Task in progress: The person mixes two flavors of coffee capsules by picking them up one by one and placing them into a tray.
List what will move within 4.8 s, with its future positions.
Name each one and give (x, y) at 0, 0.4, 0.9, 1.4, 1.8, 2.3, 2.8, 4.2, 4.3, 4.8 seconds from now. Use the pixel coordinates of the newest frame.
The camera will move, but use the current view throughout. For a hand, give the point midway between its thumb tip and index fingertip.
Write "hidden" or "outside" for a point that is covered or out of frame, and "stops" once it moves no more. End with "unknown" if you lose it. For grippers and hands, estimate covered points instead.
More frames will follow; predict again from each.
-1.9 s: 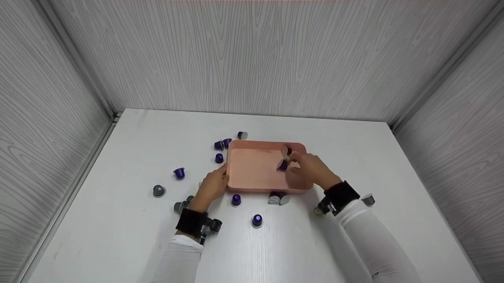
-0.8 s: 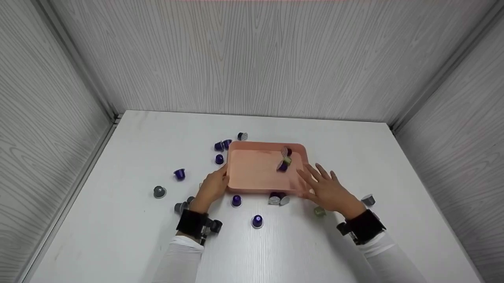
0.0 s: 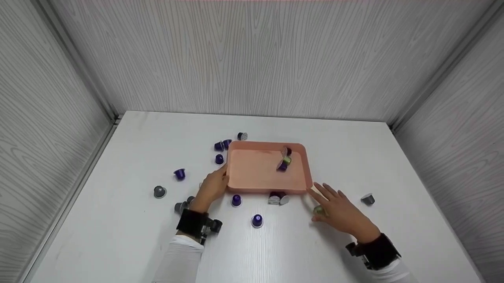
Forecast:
green coffee capsule: (318, 211) (318, 211) (318, 210) (318, 211) (318, 209) (316, 194) (308, 177) (296, 159) (296, 159) (292, 161)
right hand: (307, 200) (311, 205) (314, 207) (315, 207) (315, 205) (310, 192) (303, 176) (292, 157) (291, 158) (287, 159)

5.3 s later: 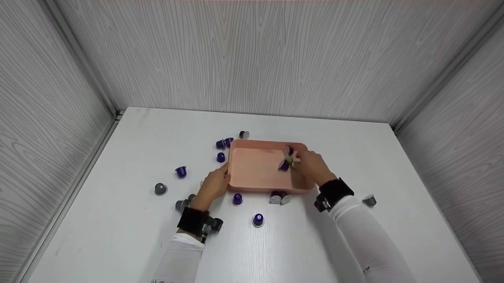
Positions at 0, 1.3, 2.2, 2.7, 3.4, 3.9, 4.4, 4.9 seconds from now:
right hand: (291, 157) (301, 165) (327, 171) (347, 174) (361, 181) (362, 187) (364, 190) (365, 192)

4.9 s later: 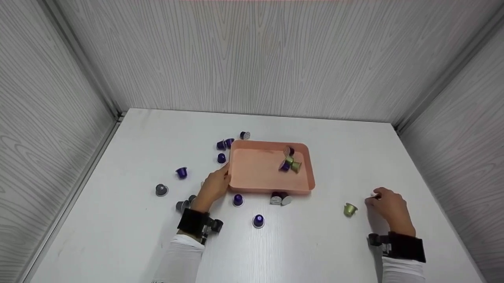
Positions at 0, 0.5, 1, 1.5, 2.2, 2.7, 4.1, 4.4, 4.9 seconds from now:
gray coffee capsule: (375, 196) (369, 195) (357, 190) (337, 174) (318, 156) (307, 149) (299, 157) stops
right hand: (367, 192) (362, 191) (351, 184) (331, 170) (313, 152) (299, 147) (298, 144) (302, 146) (306, 148)

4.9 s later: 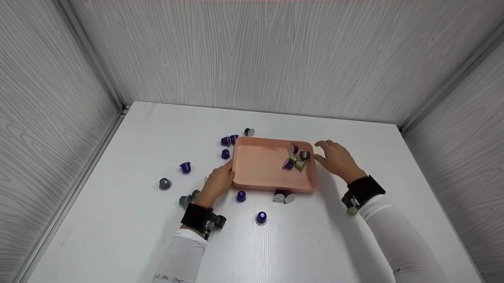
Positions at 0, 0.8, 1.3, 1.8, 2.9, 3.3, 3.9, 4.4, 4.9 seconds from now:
green coffee capsule: (352, 211) (352, 211) (352, 211) hidden (358, 207) (359, 204) (349, 191) (336, 177) (321, 167)
right hand: (311, 147) (322, 169) (329, 187) (335, 199) (353, 205) (351, 202) (340, 188) (326, 174) (312, 165)

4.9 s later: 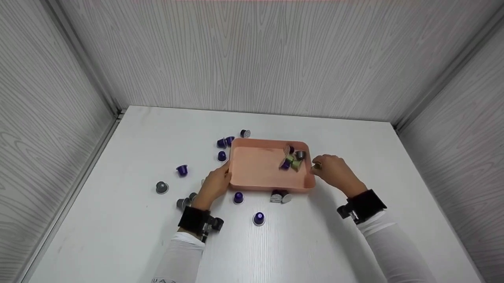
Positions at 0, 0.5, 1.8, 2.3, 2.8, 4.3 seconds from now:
green coffee capsule: (317, 167) (304, 166) (300, 166) (301, 171) stops
left hand: (228, 162) (228, 162) (228, 162) (228, 162) (228, 162) (219, 168)
right hand: (308, 165) (298, 164) (298, 160) (301, 160) (305, 164) (306, 169)

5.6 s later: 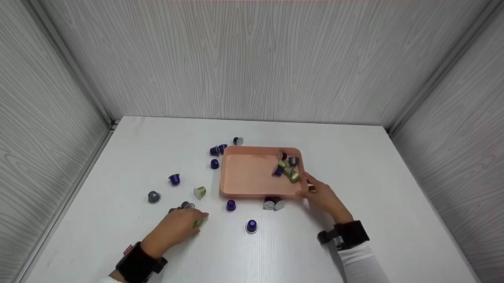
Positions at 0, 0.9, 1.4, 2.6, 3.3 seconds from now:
green coffee capsule: (198, 222) (203, 210) (216, 190) (253, 156) (262, 148)
left hand: (200, 220) (203, 207) (217, 188) (253, 152) (261, 145)

